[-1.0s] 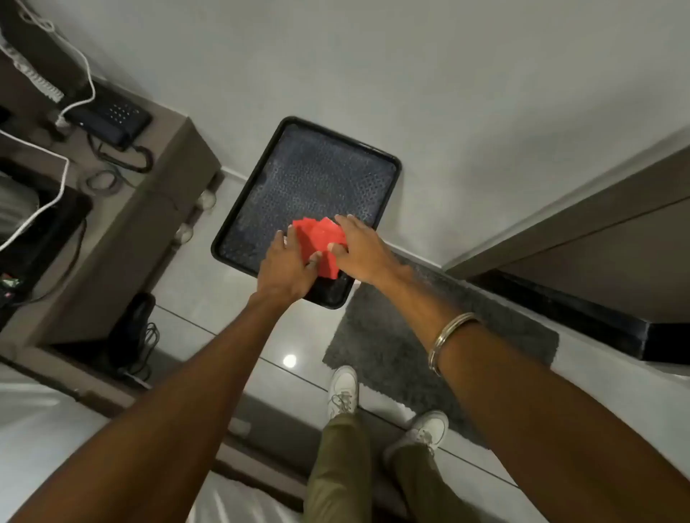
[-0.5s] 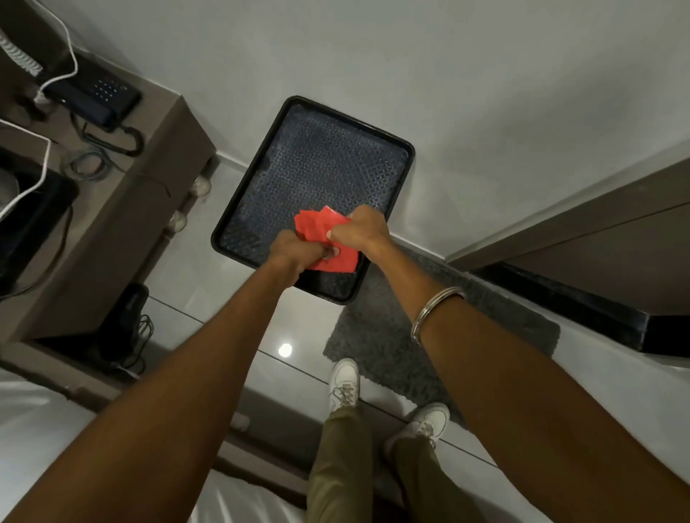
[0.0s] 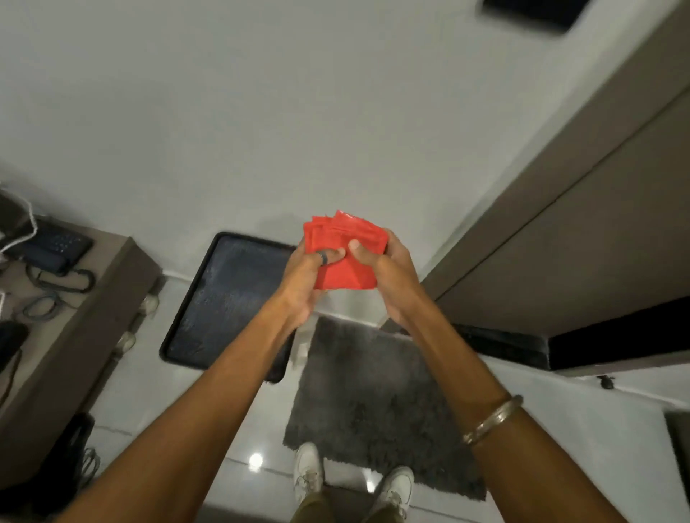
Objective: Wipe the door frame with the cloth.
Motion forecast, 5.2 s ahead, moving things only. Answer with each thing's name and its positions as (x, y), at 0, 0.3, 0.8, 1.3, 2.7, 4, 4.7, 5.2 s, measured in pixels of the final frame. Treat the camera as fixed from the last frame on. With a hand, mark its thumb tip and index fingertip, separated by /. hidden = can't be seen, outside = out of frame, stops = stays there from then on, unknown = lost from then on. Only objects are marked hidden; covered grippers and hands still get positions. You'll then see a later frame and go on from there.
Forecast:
red cloth: (345, 251) (505, 176) outside outside outside hidden hidden hidden
left hand: (343, 256)/(340, 237) (507, 166)/(499, 139) outside outside unknown
right hand: (351, 243)/(358, 231) (535, 171)/(551, 139) outside outside outside unknown

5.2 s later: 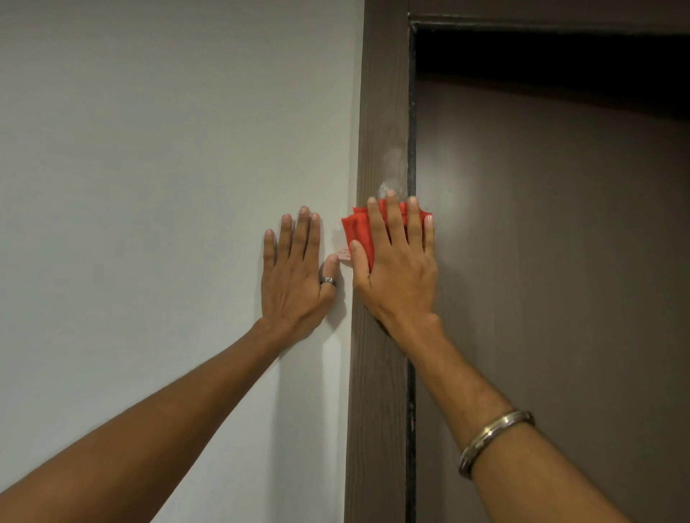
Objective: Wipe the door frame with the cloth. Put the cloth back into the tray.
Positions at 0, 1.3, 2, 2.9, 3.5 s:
red cloth: (386, 232) (388, 163) (388, 81) (384, 435) outside
left hand: (328, 259)/(307, 216) (331, 234)/(308, 190) (330, 235)/(308, 192) (314, 462)/(297, 408) outside
right hand: (359, 243)/(383, 197) (360, 182)/(383, 141) (360, 90)/(381, 62) (341, 443)/(375, 397) outside

